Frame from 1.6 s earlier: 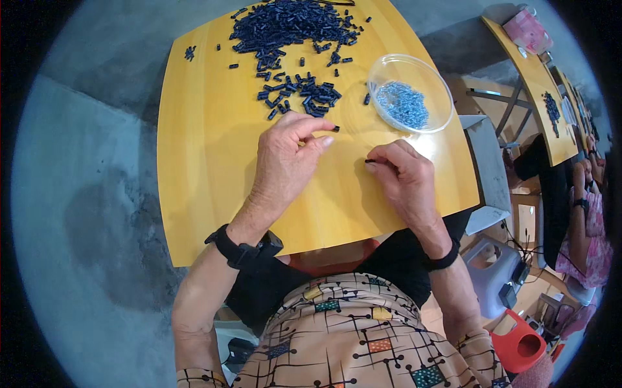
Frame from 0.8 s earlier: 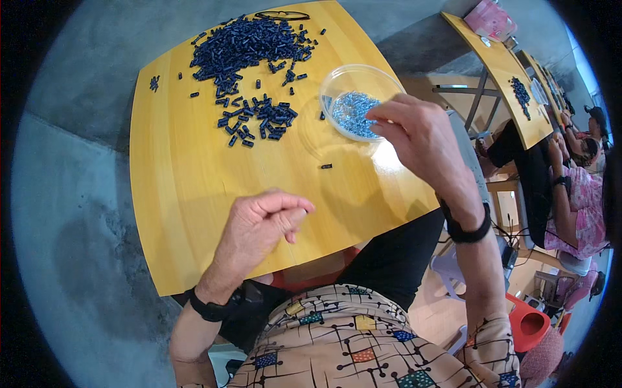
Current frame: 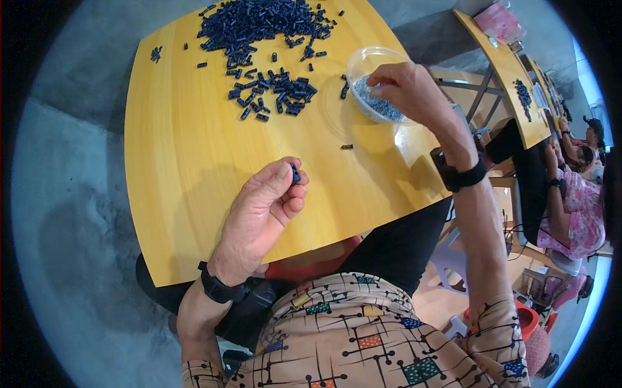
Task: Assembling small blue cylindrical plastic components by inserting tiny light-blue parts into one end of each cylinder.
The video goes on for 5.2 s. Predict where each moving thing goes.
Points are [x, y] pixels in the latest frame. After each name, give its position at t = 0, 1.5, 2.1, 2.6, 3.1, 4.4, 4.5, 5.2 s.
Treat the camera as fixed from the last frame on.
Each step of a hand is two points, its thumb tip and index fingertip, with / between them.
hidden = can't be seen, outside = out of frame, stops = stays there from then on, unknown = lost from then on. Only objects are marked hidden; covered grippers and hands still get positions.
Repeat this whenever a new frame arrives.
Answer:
dark blue plastic cylinder: [295, 176] [306, 184] [311, 188] [311, 187] [311, 185] [298, 188] [300, 184] [289, 181]
tiny light-blue spring: hidden hidden hidden hidden [385, 93] [302, 174] [309, 171] [304, 173]
left hand: [282, 167]/[295, 166] [295, 171]/[307, 176] [297, 174]/[312, 177] [299, 173]/[313, 176] [298, 172]/[310, 173] [279, 170]/[297, 176] [280, 169]/[300, 174] [283, 186]/[288, 165]
right hand: [377, 89]/[372, 84] [376, 100]/[371, 92] [369, 97]/[367, 93] [371, 97]/[366, 92] [386, 83]/[376, 70] [309, 173]/[309, 167] [317, 170]/[315, 164] [311, 173]/[307, 166]

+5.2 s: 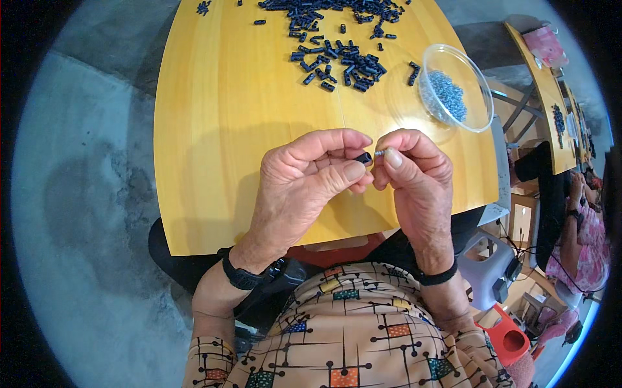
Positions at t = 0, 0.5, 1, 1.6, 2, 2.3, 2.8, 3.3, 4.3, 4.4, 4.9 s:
dark blue plastic cylinder: [363, 158] [362, 155] [353, 148] [367, 160] [360, 160] [374, 177] [403, 209] [424, 239] [411, 247] [410, 245] [402, 210]
left hand: [358, 162]/[363, 141] [351, 157]/[354, 144] [344, 148]/[348, 136] [352, 153]/[361, 145] [351, 155]/[357, 147] [364, 170]/[369, 160] [394, 202]/[395, 189] [419, 232]/[418, 223] [402, 238]/[406, 232] [400, 235]/[405, 229] [396, 196]/[402, 194]
right hand: [390, 154]/[383, 146] [380, 154]/[375, 148] [385, 145]/[380, 140] [382, 147]/[376, 142] [387, 159]/[378, 154] [398, 174]/[392, 161] [421, 202]/[412, 186] [440, 232]/[433, 216] [426, 244]/[412, 221] [427, 243]/[412, 219] [405, 213]/[399, 184]

